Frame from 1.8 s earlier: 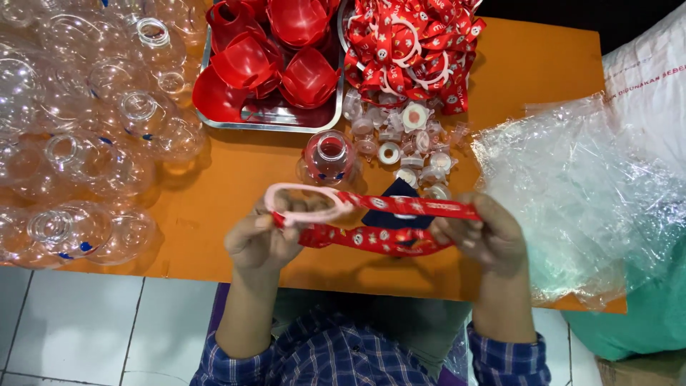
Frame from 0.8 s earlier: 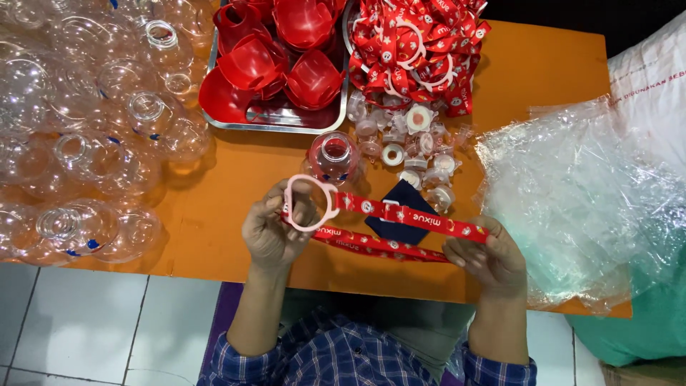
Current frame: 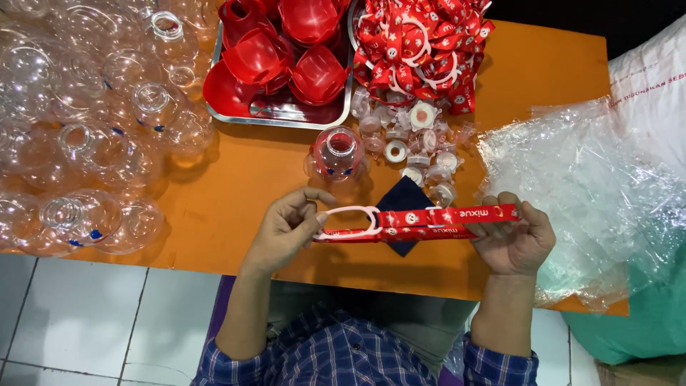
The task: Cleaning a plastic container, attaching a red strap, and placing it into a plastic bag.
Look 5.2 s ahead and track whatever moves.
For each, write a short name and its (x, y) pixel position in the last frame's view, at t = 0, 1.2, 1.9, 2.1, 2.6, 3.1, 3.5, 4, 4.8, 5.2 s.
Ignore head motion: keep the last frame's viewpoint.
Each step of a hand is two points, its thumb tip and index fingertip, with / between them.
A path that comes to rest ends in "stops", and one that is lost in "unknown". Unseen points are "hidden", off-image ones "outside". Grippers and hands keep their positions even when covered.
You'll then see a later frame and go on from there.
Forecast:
red printed strap with pink ring: (413, 223) (391, 235) (390, 237) (383, 236) (371, 233) (383, 242) stops
left hand: (325, 218)/(333, 198) (314, 213)/(325, 221) (317, 217)/(334, 213) (307, 211)/(321, 210) (335, 231)/(333, 212) (377, 245)/(372, 238) (380, 249)/(374, 237) (377, 246)/(374, 233) (373, 242)/(376, 226) (370, 245)/(371, 228)
right hand: (524, 207)/(518, 224) (477, 218)/(481, 238) (467, 223)/(463, 238) (440, 242)/(449, 239) (412, 243)/(425, 249) (403, 261)/(416, 264) (397, 247)/(394, 243) (410, 248)/(405, 242) (411, 250)/(409, 242) (414, 245)/(409, 240)

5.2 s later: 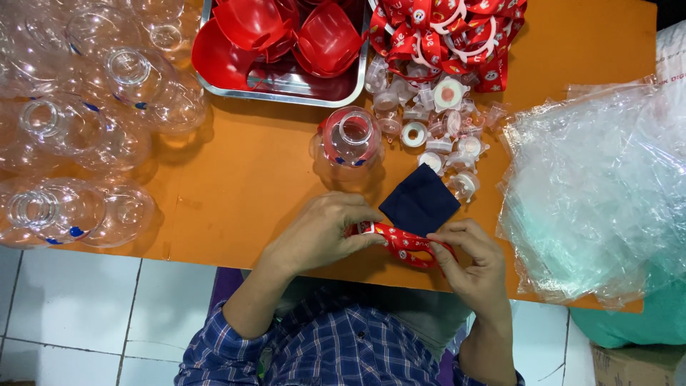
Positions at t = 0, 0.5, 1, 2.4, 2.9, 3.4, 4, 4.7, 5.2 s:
red printed strap with pink ring: (397, 239) (381, 229) (401, 225) (362, 228) (387, 227) (394, 228) (360, 245) (351, 228) (346, 224)
left hand: (384, 243)/(385, 223) (397, 251)/(398, 202) (379, 258)/(387, 194) (315, 198)/(310, 166) (363, 198)/(364, 175) (316, 230)/(335, 201) (363, 228)/(370, 226) (339, 141)/(325, 157) (332, 121)/(330, 142)
right hand: (432, 242)/(426, 236) (397, 239)/(394, 196) (423, 224)/(408, 202) (422, 245)/(436, 213) (442, 221)/(428, 192) (489, 217)/(486, 201) (374, 235)/(370, 220) (374, 142)/(383, 150) (366, 124)/(374, 137)

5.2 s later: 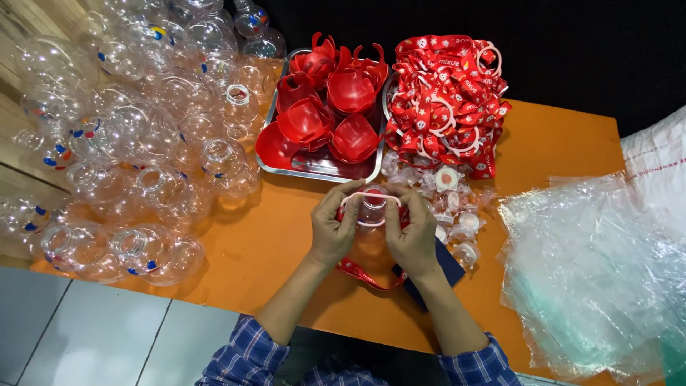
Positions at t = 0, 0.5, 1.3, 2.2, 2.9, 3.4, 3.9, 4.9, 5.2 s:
left hand: (360, 195)/(357, 210) (353, 191)/(356, 202) (353, 203)/(347, 222) (341, 200)/(344, 223) (349, 217)/(345, 221) (348, 195)/(346, 205) (388, 237)/(372, 182) (383, 227)/(355, 180) (389, 241)/(362, 185)
right hand: (385, 198)/(391, 208) (398, 200)/(398, 212) (392, 214)/(390, 222) (396, 207)/(395, 222) (358, 252)/(387, 188) (363, 244)/(383, 191) (401, 219)/(394, 201) (388, 233)/(390, 206) (384, 227)/(390, 210)

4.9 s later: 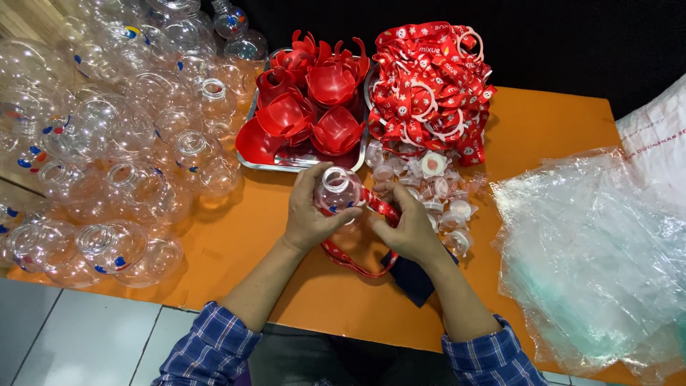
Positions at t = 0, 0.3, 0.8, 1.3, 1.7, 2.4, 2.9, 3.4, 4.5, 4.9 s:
red printed strap with pink ring: (359, 264) (359, 268) (361, 265) (352, 260) (349, 250) (346, 247) (351, 245) (354, 235) (371, 242) (377, 250)
clear snowman bottle with red cape: (338, 192) (346, 198) (352, 204) (352, 204) (352, 202) (351, 201) (355, 200) (351, 200) (351, 195) (365, 194)
left hand: (362, 211)/(331, 164) (369, 226)/(338, 168) (331, 194)/(333, 189) (328, 193)/(328, 199) (313, 184)/(318, 179) (332, 179)/(326, 195) (326, 185)/(319, 199) (298, 166)/(303, 174) (369, 216)/(342, 168) (378, 216)/(362, 166)
right hand: (370, 219)/(371, 190) (365, 213)/(371, 196) (375, 204)/(382, 201) (388, 192)/(391, 195) (385, 195)/(386, 198) (378, 208)/(384, 214) (383, 205)/(387, 211) (399, 191)/(401, 196) (444, 172)/(451, 166) (428, 165)/(437, 155)

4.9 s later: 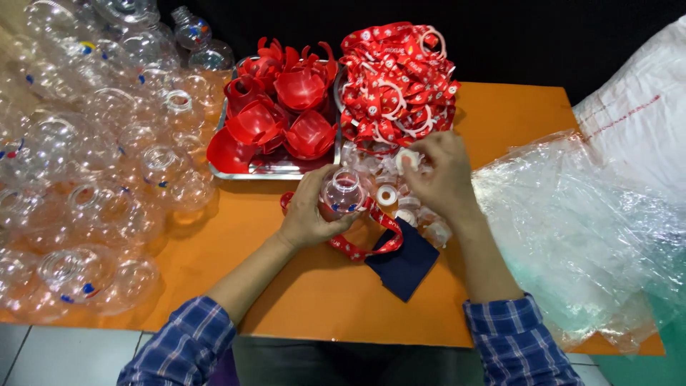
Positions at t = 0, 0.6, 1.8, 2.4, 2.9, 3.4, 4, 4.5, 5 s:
clear crown cap with white insert: hidden hidden (369, 178) (348, 181) (350, 185) (353, 186) (350, 185) (348, 185) (355, 186)
left hand: (357, 217)/(337, 168) (364, 217)/(339, 165) (366, 222)/(347, 176) (365, 223)/(344, 179) stops
right hand: (402, 163)/(410, 152) (381, 174)/(397, 156) (377, 169)/(369, 168) (353, 202)/(336, 151) (355, 200)/(336, 178) (350, 200)/(348, 184) (350, 195)/(335, 161) (349, 215)/(335, 144) (356, 201)/(344, 145)

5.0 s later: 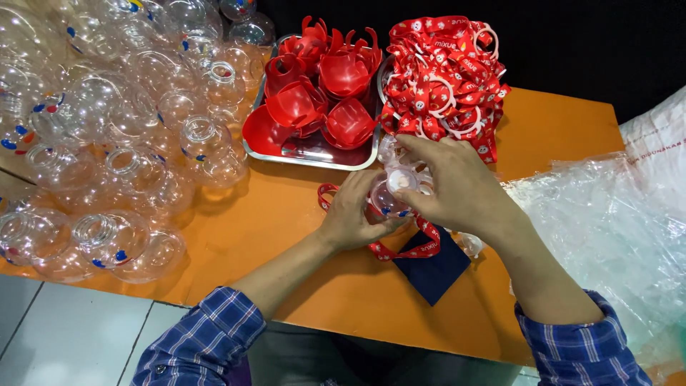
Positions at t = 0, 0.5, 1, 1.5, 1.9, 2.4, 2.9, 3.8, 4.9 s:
red printed strap with pink ring: (394, 253) (392, 256) (406, 260) (401, 260) (413, 272) (423, 269) (406, 277) (380, 282) (366, 259)
clear snowman bottle with red cape: (389, 198) (387, 200) (388, 213) (384, 211) (398, 216) (401, 210) (418, 198) (377, 211) (368, 197)
clear crown cap with white insert: (401, 181) (397, 180) (386, 197) (379, 195) (397, 228) (384, 250) (371, 238) hidden hidden
left hand: (407, 222)/(391, 177) (402, 223)/(385, 179) (404, 242)/(383, 186) (401, 239)/(376, 184) (403, 256)/(392, 187) (402, 244)/(387, 178) (353, 194)/(372, 170) (367, 240)/(364, 154) (361, 239)/(357, 161)
right hand: (400, 196)/(395, 137) (395, 225)/(420, 140) (403, 254)/(412, 180) (401, 259)/(410, 186) (435, 195)/(398, 213) (436, 196)/(418, 196) (407, 227)/(453, 160) (371, 257)/(390, 171) (403, 219)/(406, 183)

